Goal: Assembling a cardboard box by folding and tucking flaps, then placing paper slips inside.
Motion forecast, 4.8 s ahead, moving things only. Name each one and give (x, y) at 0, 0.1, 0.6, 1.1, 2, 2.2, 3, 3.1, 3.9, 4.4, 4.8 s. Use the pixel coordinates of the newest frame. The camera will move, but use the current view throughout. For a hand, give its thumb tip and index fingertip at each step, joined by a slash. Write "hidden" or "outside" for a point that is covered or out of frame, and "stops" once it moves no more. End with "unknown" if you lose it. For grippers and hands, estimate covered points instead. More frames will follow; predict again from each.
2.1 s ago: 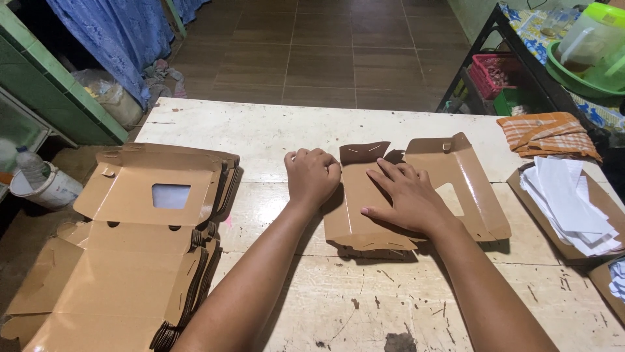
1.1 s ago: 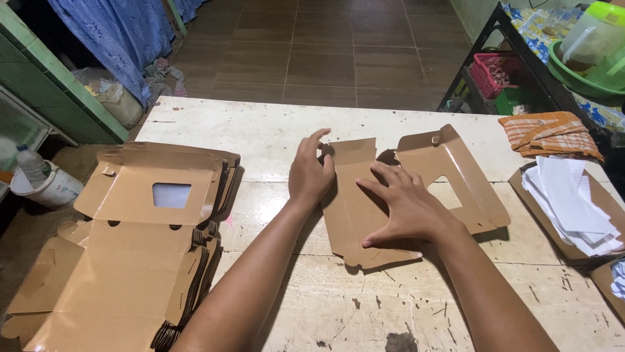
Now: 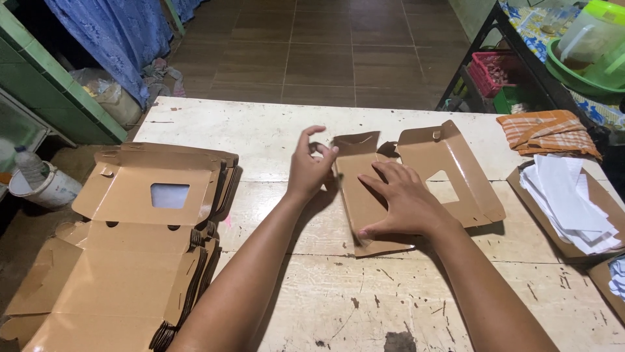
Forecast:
brown cardboard box with window: (405, 191) (405, 191) (408, 191) (410, 189) (406, 190) (406, 190) (403, 190) (403, 190) (389, 187) (387, 186) (392, 180)
left hand: (334, 151)/(324, 130) (337, 153)/(332, 135) (354, 176)/(357, 146) (356, 190)/(363, 156) (362, 177)/(344, 144) (361, 177)/(345, 145) (319, 163)/(334, 147) (319, 161)/(333, 151) (302, 141)/(306, 145) (311, 137)/(300, 134) (331, 152)/(327, 124)
right hand: (358, 241)/(358, 179) (359, 238)/(358, 178) (375, 233)/(359, 181) (381, 236)/(358, 187) (383, 246)/(354, 190) (383, 245)/(354, 191) (375, 203)/(366, 189) (379, 203)/(366, 190) (362, 252)/(360, 185) (358, 224)/(361, 189) (372, 221)/(366, 190)

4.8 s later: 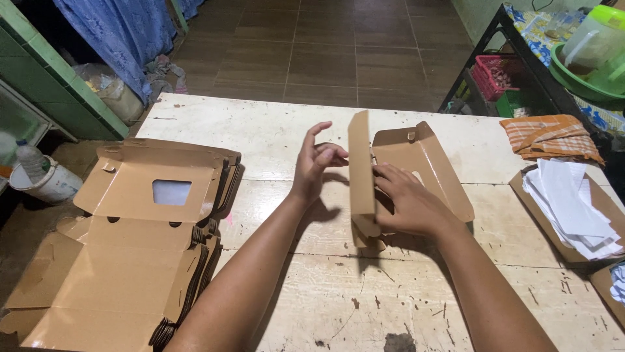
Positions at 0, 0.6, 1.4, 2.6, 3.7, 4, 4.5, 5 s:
brown cardboard box with window: (395, 181) (400, 175) (402, 177) (404, 163) (394, 169) (391, 177) (387, 177) (385, 182)
left hand: (335, 152)/(331, 123) (360, 178)/(367, 150) (365, 184)/(373, 177) (357, 176)/(362, 152) (342, 154)/(349, 131) (331, 145)/(313, 113) (326, 146)/(304, 110) (306, 140)/(296, 111)
right hand: (375, 221)/(369, 191) (373, 239)/(371, 182) (386, 233)/(371, 187) (387, 236)/(375, 186) (377, 194)/(374, 176) (367, 191)/(376, 180) (367, 197)/(379, 182) (375, 200)/(381, 185)

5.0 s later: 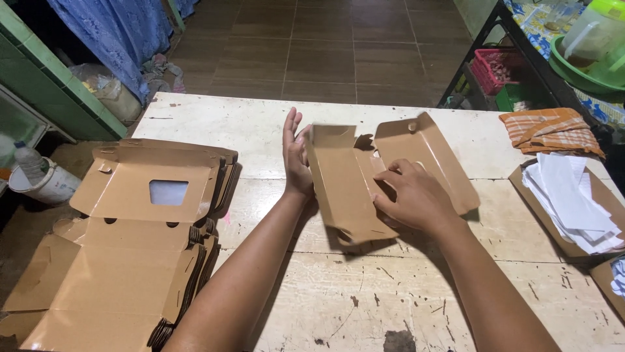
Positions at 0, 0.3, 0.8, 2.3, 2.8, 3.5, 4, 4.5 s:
brown cardboard box with window: (383, 179) (390, 188) (391, 191) (395, 186) (407, 181) (374, 175) (370, 177) (370, 179)
left hand: (303, 137)/(293, 108) (289, 135)/(287, 109) (321, 155)/(304, 111) (337, 157)/(314, 111) (367, 174)/(385, 167) (354, 171)/(351, 144) (355, 194)/(350, 153) (350, 220)/(350, 166)
right hand: (374, 197)/(379, 182) (373, 202)/(396, 201) (376, 219)/(374, 203) (363, 212)/(365, 186) (361, 211)/(375, 195) (367, 203)/(367, 177) (434, 166)/(437, 152) (433, 165)/(436, 145)

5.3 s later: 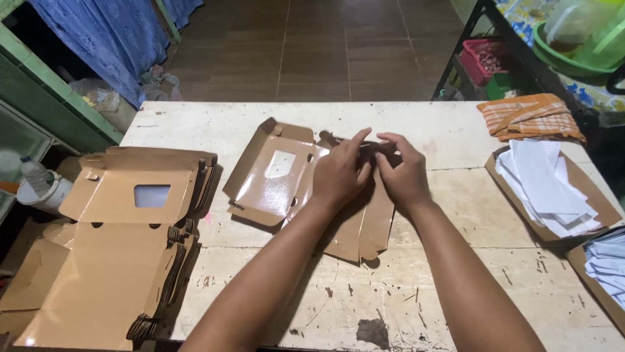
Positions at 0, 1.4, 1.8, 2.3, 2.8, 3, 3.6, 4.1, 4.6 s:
brown cardboard box with window: (314, 191) (331, 188) (328, 185) (327, 185) (327, 186) (325, 185) (321, 184) stops
left hand: (366, 165)/(367, 129) (370, 154)/(375, 144) (376, 156)/(378, 153) (377, 154)/(381, 153) (378, 157)/(380, 153) (377, 155)/(378, 151) (373, 152)/(375, 145) (372, 158)/(378, 146) (367, 152)/(371, 144)
right hand: (378, 155)/(377, 134) (408, 139)/(392, 146) (394, 144)/(400, 157) (384, 153)/(392, 160) (387, 154)/(389, 158) (387, 149)/(387, 156) (392, 151)/(368, 134) (394, 153)/(367, 132) (383, 146)/(386, 148)

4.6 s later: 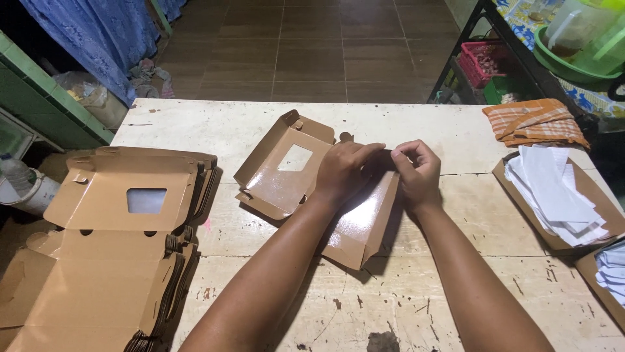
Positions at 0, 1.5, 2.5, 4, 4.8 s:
brown cardboard box with window: (322, 189) (302, 153) stops
left hand: (375, 157)/(379, 148) (346, 183)/(348, 173) (340, 183)/(344, 176) (347, 187)/(346, 179) (345, 188)/(344, 184)
right hand: (392, 151)/(396, 153) (371, 187)/(369, 173) (358, 176)/(369, 179) (354, 180)/(374, 183) (351, 188)/(371, 185)

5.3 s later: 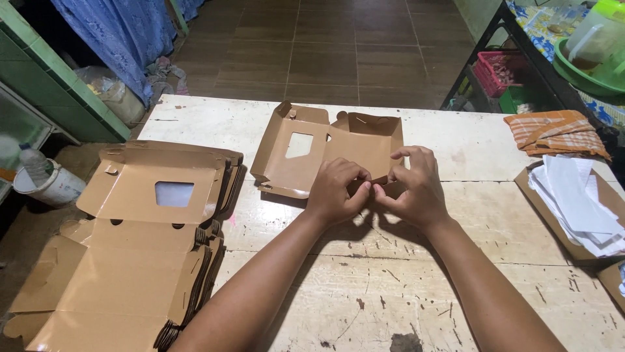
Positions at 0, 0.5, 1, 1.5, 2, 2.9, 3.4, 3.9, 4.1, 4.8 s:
brown cardboard box with window: (330, 152) (329, 152) (324, 152) (322, 152) (317, 152) (340, 113) (339, 107) (327, 116) (340, 119) (338, 117)
left hand: (371, 186)/(366, 183) (370, 182)/(369, 178) (367, 175)/(372, 168) (368, 177)/(375, 169) (367, 178)/(377, 170) (371, 188)/(362, 186) (325, 147)/(332, 152) (328, 142)/(346, 147) (347, 137)/(355, 152) (339, 166)/(341, 166)
right hand: (377, 187)/(396, 186) (376, 183)/(394, 179) (377, 179)/(387, 162) (377, 178)/(388, 163) (376, 184)/(382, 154) (395, 172)/(399, 168) (385, 174)/(393, 174) (370, 188)/(378, 186) (362, 191)/(371, 186) (368, 189)/(363, 183)

